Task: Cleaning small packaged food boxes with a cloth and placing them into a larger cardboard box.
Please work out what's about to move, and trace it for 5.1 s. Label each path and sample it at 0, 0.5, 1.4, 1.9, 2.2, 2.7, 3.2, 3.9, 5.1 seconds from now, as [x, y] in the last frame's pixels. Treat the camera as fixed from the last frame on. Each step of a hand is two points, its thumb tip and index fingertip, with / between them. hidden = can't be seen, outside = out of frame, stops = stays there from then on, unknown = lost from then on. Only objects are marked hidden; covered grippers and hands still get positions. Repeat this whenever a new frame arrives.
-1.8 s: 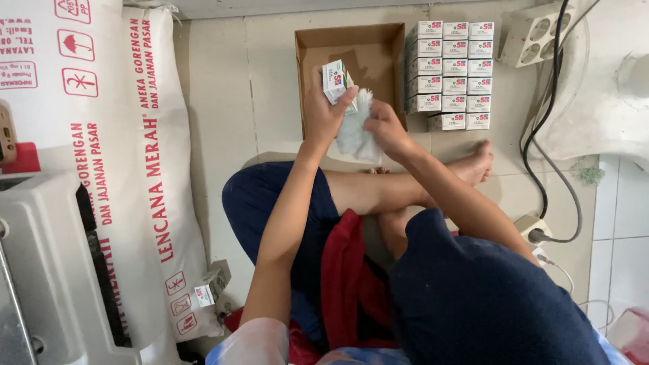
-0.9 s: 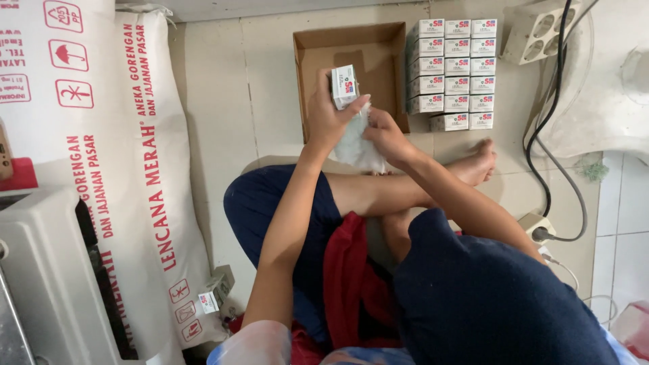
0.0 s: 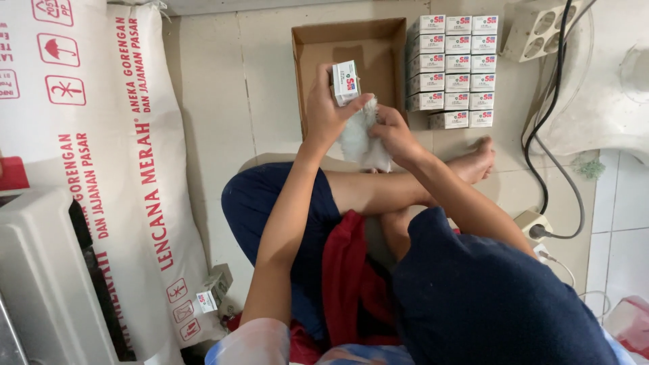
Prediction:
small white and green food carton: [347, 83] [333, 80] [344, 88] stops
left hand: [371, 95]/[343, 75] [357, 88]/[328, 72] [369, 106]/[344, 79] [375, 106]/[347, 78] [371, 104]/[346, 77] stops
right hand: [370, 132]/[362, 124] [364, 142]/[351, 136] [370, 126]/[359, 116] [367, 129]/[356, 114] [367, 126]/[355, 110] [372, 125]/[364, 115] [366, 134]/[357, 126] [371, 131]/[359, 123] [368, 125]/[355, 110]

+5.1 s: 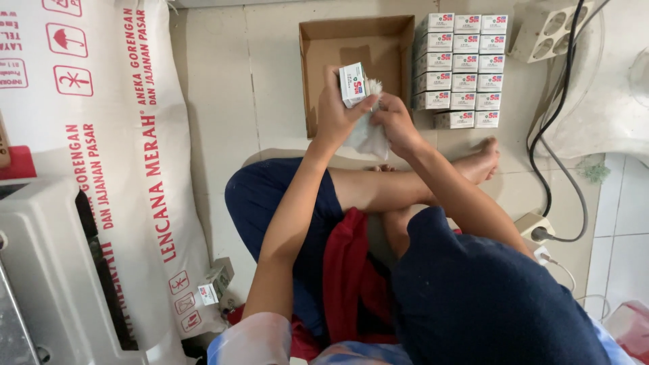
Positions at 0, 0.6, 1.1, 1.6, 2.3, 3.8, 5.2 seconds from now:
left hand: [377, 98]/[351, 77] [375, 95]/[348, 74] [383, 99]/[355, 74] [373, 90]/[347, 69] [358, 95]/[344, 61] [365, 98]/[350, 63] [368, 106]/[351, 73]
right hand: [372, 122]/[359, 107] [376, 121]/[366, 108] [371, 127]/[365, 120] [383, 122]/[373, 109] [372, 124]/[371, 117] [371, 117]/[358, 101] [372, 124]/[360, 110]

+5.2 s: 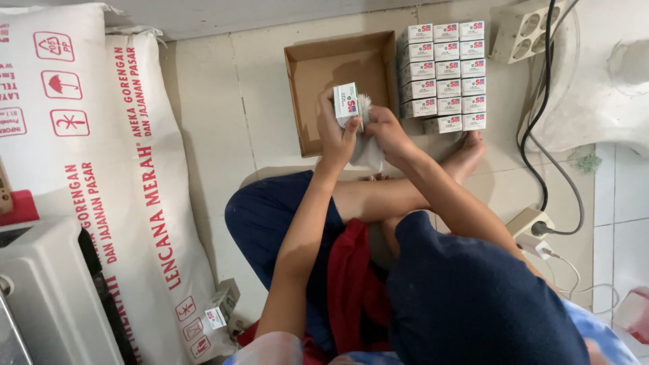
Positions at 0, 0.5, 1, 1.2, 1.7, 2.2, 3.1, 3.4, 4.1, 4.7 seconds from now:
small white and green food carton: [347, 103] [328, 102] [316, 101] [327, 104] [320, 100] [320, 99] [323, 101] [308, 101] [323, 105] [324, 99]
fluffy white cloth: [367, 137] [357, 140] [376, 121] [353, 101] [332, 115] [342, 102] [337, 137] [382, 125] [341, 108] [346, 107]
left hand: [357, 120]/[338, 89] [331, 104]/[322, 85] [293, 91]/[313, 84] [304, 91]/[339, 77] [296, 94]/[349, 84] [301, 91]/[337, 81] [296, 96]/[352, 79] [282, 96]/[318, 77] [312, 100]/[354, 89] [317, 99]/[348, 88]
right hand: [363, 135]/[350, 123] [359, 143]/[341, 130] [388, 127]/[384, 111] [362, 113]/[353, 96] [331, 135]/[334, 146] [340, 125]/[341, 124] [351, 147]/[341, 156] [386, 120]/[381, 102] [345, 119]/[351, 118] [355, 113]/[350, 120]

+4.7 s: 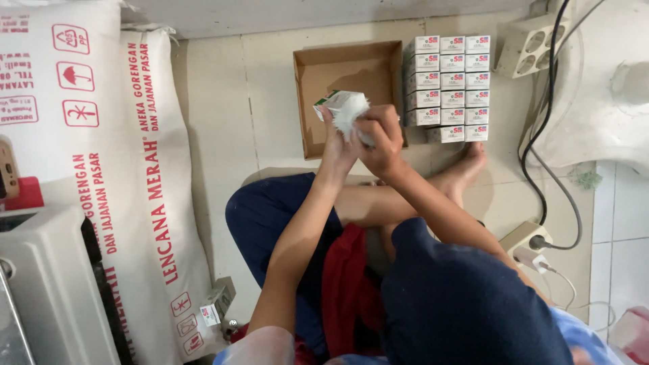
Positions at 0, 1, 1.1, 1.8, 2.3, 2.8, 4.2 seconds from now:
small white and green food carton: [330, 104] [337, 103] [346, 103] [343, 104] [351, 108] [351, 100] [343, 90]
fluffy white cloth: [351, 114] [360, 102] [350, 115] [372, 104] [384, 87] [382, 110] [374, 89]
left hand: [323, 104]/[354, 94] [330, 103]/[338, 80] [324, 104]/[337, 85] [347, 105]/[353, 92] [349, 107]/[351, 87] [351, 97]/[357, 74] [353, 93]/[341, 69]
right hand: [360, 120]/[355, 126] [364, 114]/[367, 110] [355, 125]/[351, 123] [377, 107]/[377, 105] [388, 93]/[392, 91] [389, 109]/[392, 111] [386, 96]/[379, 92]

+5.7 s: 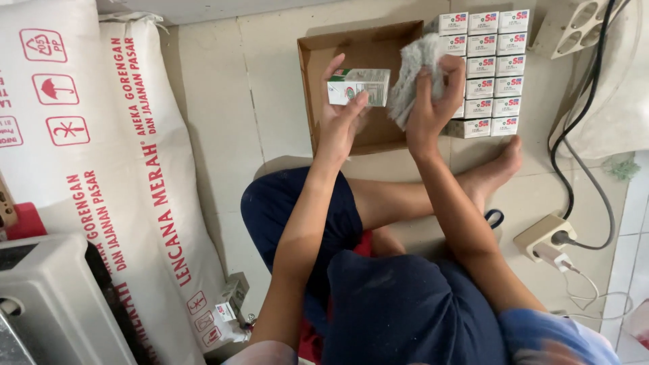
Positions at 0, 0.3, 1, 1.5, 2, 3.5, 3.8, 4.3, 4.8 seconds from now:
small white and green food carton: [358, 87] [366, 96] [351, 90] [347, 94] [358, 94] [353, 106] [352, 105] [353, 108] [357, 109]
fluffy white cloth: [418, 77] [408, 85] [350, 121] [333, 126] [343, 119] [378, 90] [372, 87] [364, 88] [374, 81]
left hand: [365, 95]/[344, 59] [379, 109]/[355, 80] [335, 86]/[355, 77] [327, 85]/[345, 81] [340, 87]/[358, 85] [331, 83]/[358, 70] [334, 80]/[355, 82] [339, 90]/[352, 90] [344, 84]/[366, 73]
right hand: [429, 71]/[434, 73] [420, 94]/[417, 87] [368, 113]/[360, 122] [349, 124]/[342, 127] [359, 118]/[356, 121] [393, 84]/[391, 94] [372, 74]/[384, 93] [360, 82]/[373, 99] [374, 81]/[383, 91]

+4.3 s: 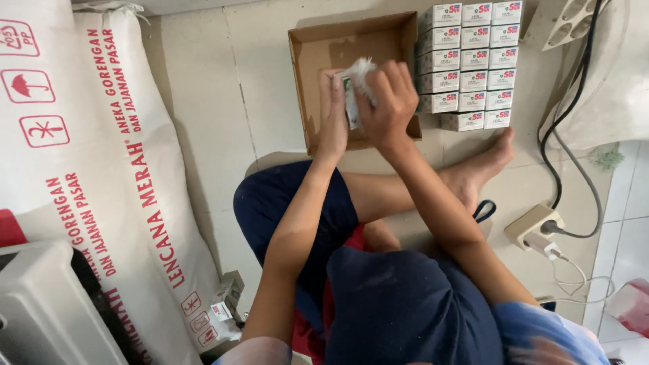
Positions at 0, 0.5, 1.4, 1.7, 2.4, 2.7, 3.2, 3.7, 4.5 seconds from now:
small white and green food carton: [351, 100] [355, 101] [352, 98] [354, 91] [352, 100] [348, 102] [349, 104] [355, 102] [351, 121]
fluffy white cloth: [362, 79] [373, 72] [361, 70] [358, 101] [375, 72] [350, 89] [355, 73] [366, 67] [357, 94]
left hand: [336, 81]/[349, 82] [341, 76]/[363, 64] [338, 75]/[359, 66] [333, 73]/[358, 65] [333, 76]/[360, 70] [332, 75]/[365, 68] [334, 79]/[354, 60] [338, 79]/[358, 68] [344, 89]/[365, 76]
right hand: [358, 73]/[371, 91] [372, 72]/[381, 83] [363, 70]/[368, 75] [362, 109]/[360, 108] [374, 74]/[379, 78] [350, 93]/[355, 95] [355, 69]/[360, 71] [366, 66]/[372, 73] [354, 100]/[348, 97]

